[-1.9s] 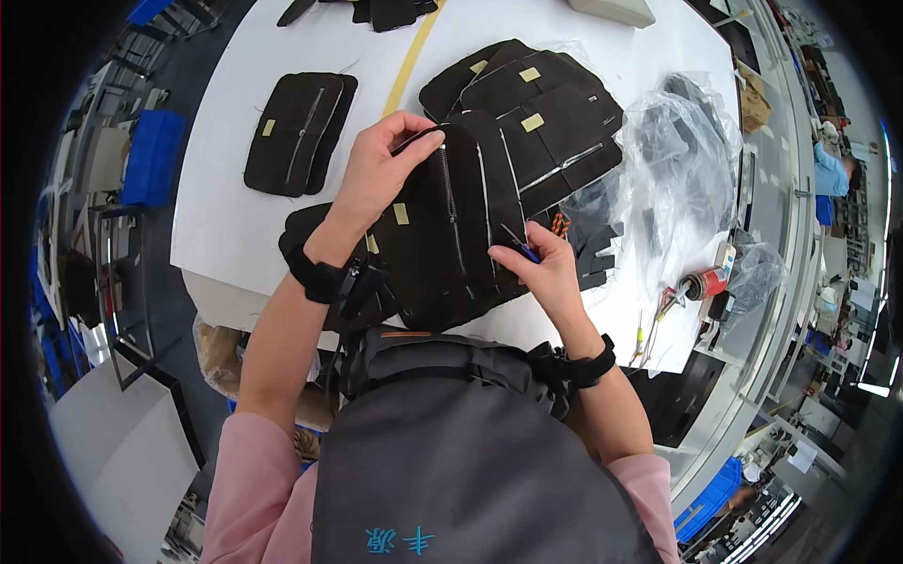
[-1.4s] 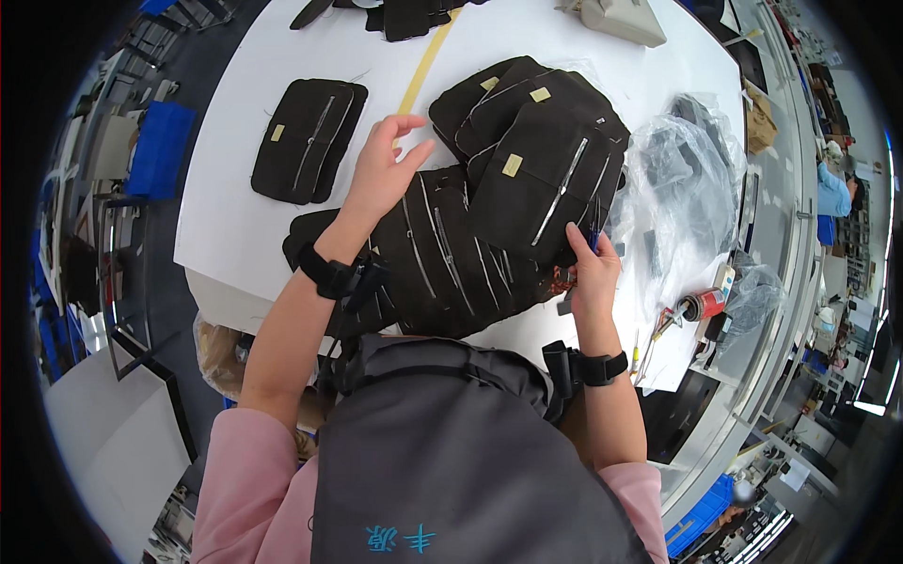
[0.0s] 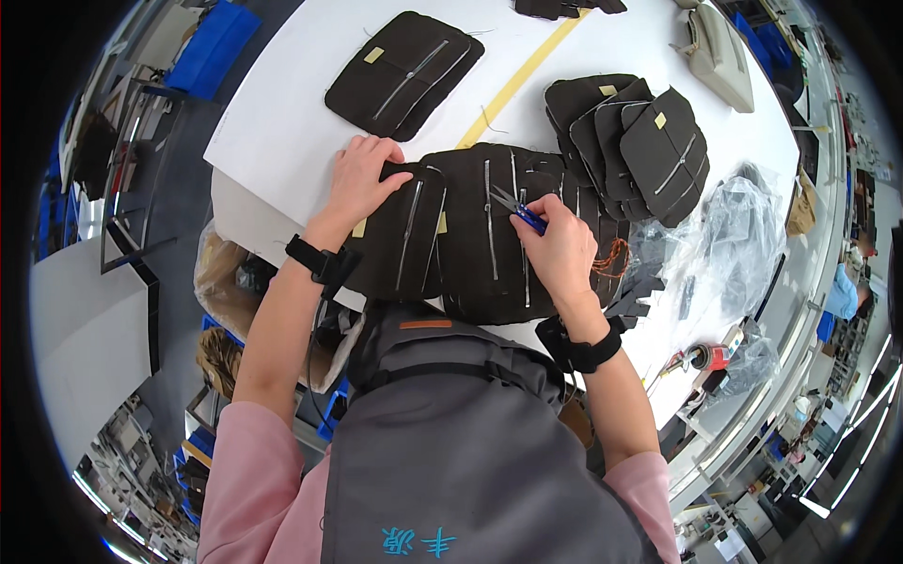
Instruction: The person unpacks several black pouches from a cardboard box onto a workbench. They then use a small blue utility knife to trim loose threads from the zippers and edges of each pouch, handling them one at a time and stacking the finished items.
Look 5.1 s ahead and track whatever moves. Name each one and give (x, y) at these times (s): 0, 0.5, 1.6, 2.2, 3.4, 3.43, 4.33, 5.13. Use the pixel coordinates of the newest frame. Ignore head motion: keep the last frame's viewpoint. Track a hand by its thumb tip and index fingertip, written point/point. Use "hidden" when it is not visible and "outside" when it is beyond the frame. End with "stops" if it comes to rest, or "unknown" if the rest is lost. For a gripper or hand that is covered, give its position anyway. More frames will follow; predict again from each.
blue thread snips: (522, 211) (556, 226) (599, 253) (573, 246) (610, 231) (609, 232) (598, 222) (599, 220)
black zippered pouch: (395, 233) (395, 245) (499, 262) (530, 246) (550, 239) (550, 238) (553, 235) (546, 239)
black zippered pouch: (481, 231) (502, 224) (481, 154) stops
left hand: (403, 176)/(393, 163) (402, 186)/(393, 174) (462, 191)/(450, 176) (509, 179)/(503, 176) (570, 192)/(562, 187) (572, 192)/(563, 187) (573, 171)/(560, 182) (563, 204)/(559, 191)
right hand: (519, 218)/(535, 216) (548, 228)/(562, 230) (576, 253)/(571, 228) (552, 240)/(565, 240) (601, 233)/(614, 229) (600, 234)/(613, 229) (593, 227)/(608, 218) (591, 224)/(607, 217)

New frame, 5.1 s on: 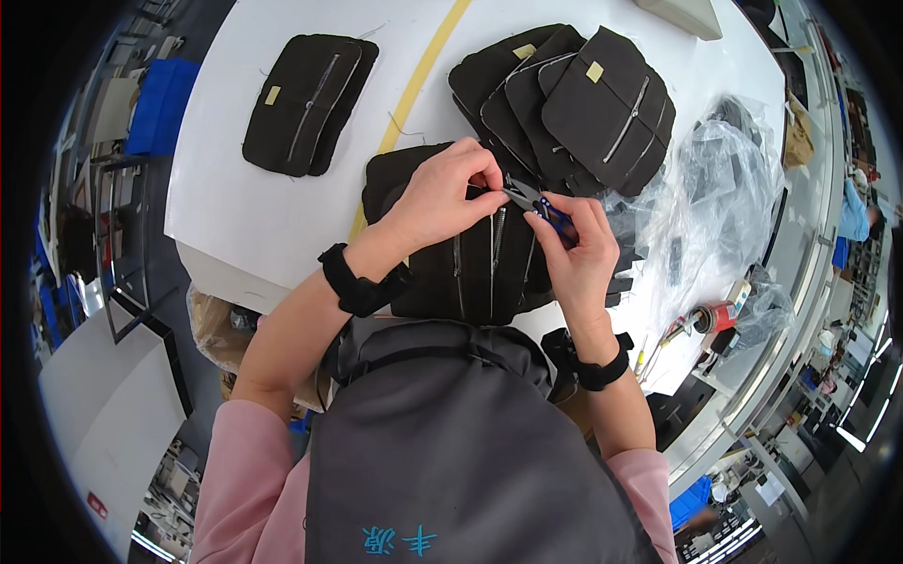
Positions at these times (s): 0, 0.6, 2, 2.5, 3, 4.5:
blue thread snips: (540, 207) (534, 213) (551, 211) (500, 201) (516, 204) (500, 209)
left hand: (497, 197)/(490, 184) (495, 185)/(489, 184) (366, 130)/(367, 111) (446, 195)/(449, 170) (466, 195)/(458, 179) (470, 188)/(456, 189)
right hand: (532, 214)/(550, 201) (529, 220)/(545, 206) (533, 211)/(550, 214) (482, 210)/(484, 196) (493, 215)/(484, 205) (505, 217)/(515, 204)

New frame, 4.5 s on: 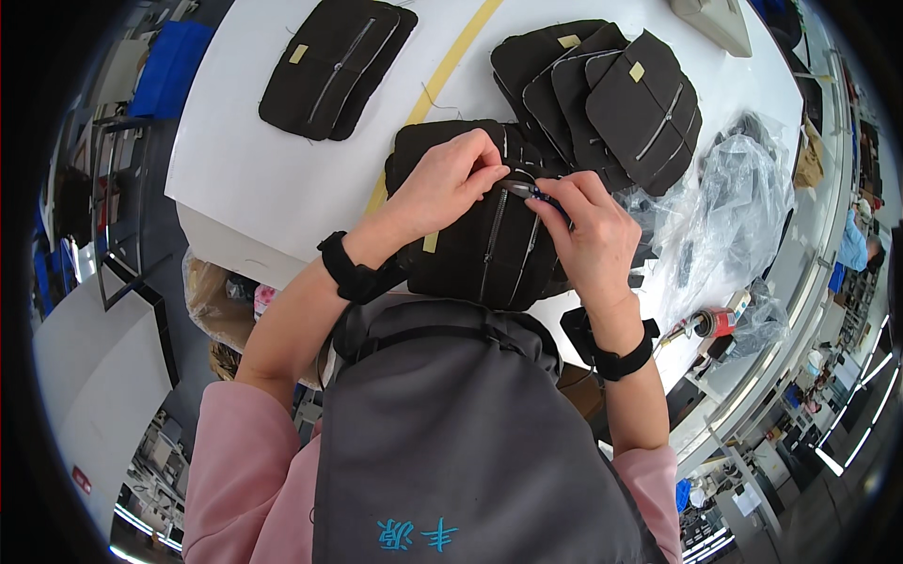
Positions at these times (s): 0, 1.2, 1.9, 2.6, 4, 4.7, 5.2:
blue thread snips: (532, 193) (579, 208) (587, 177) (569, 215) (601, 212) (745, 207) (561, 191)
black zippered pouch: (483, 240) (477, 236) (464, 226) (444, 188) (477, 174) (638, 130) (638, 135)
black zippered pouch: (445, 137) (445, 137) (445, 137) (445, 137) (445, 137) (445, 137) (450, 229)
left hand: (501, 168)/(485, 169) (483, 212)/(484, 169) (465, 164)/(465, 148) (383, 129)/(393, 125) (370, 100)/(414, 108) (438, 122)/(442, 107) (441, 135)/(435, 125)
right hand: (536, 201)/(548, 190) (552, 208)/(564, 216) (561, 178)/(545, 192) (538, 210)/(539, 214) (565, 205)/(568, 206) (737, 188)/(726, 185) (546, 183)/(556, 180)

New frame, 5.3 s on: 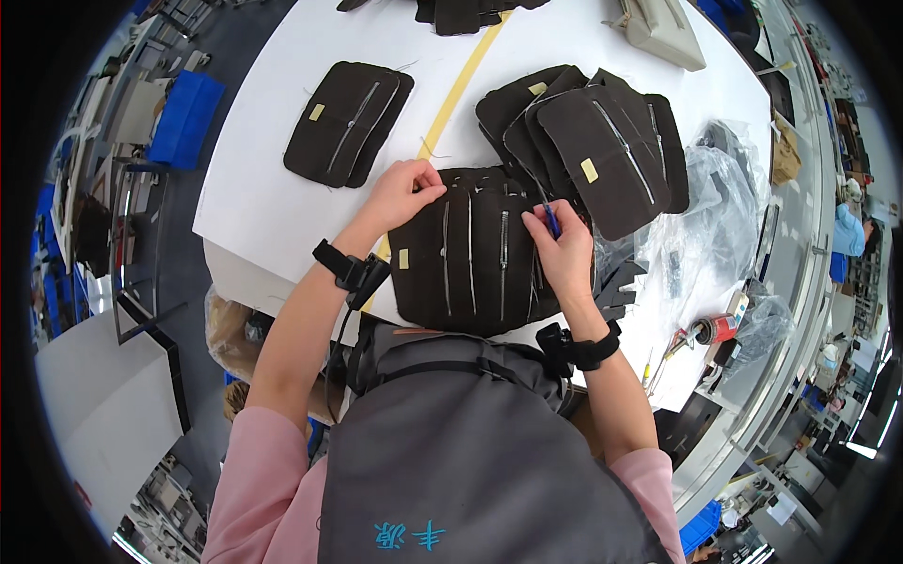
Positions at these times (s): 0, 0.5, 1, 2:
blue thread snips: (550, 216) (572, 221) (533, 222) (525, 217)
black zippered pouch: (444, 254) (486, 266) stops
left hand: (440, 189)/(432, 186) (482, 199)/(474, 198) (482, 200)/(484, 196) (484, 199)/(485, 193)
right hand: (528, 216)/(540, 214) (551, 216)/(561, 218) (515, 223)/(531, 216) (526, 223)/(535, 209)

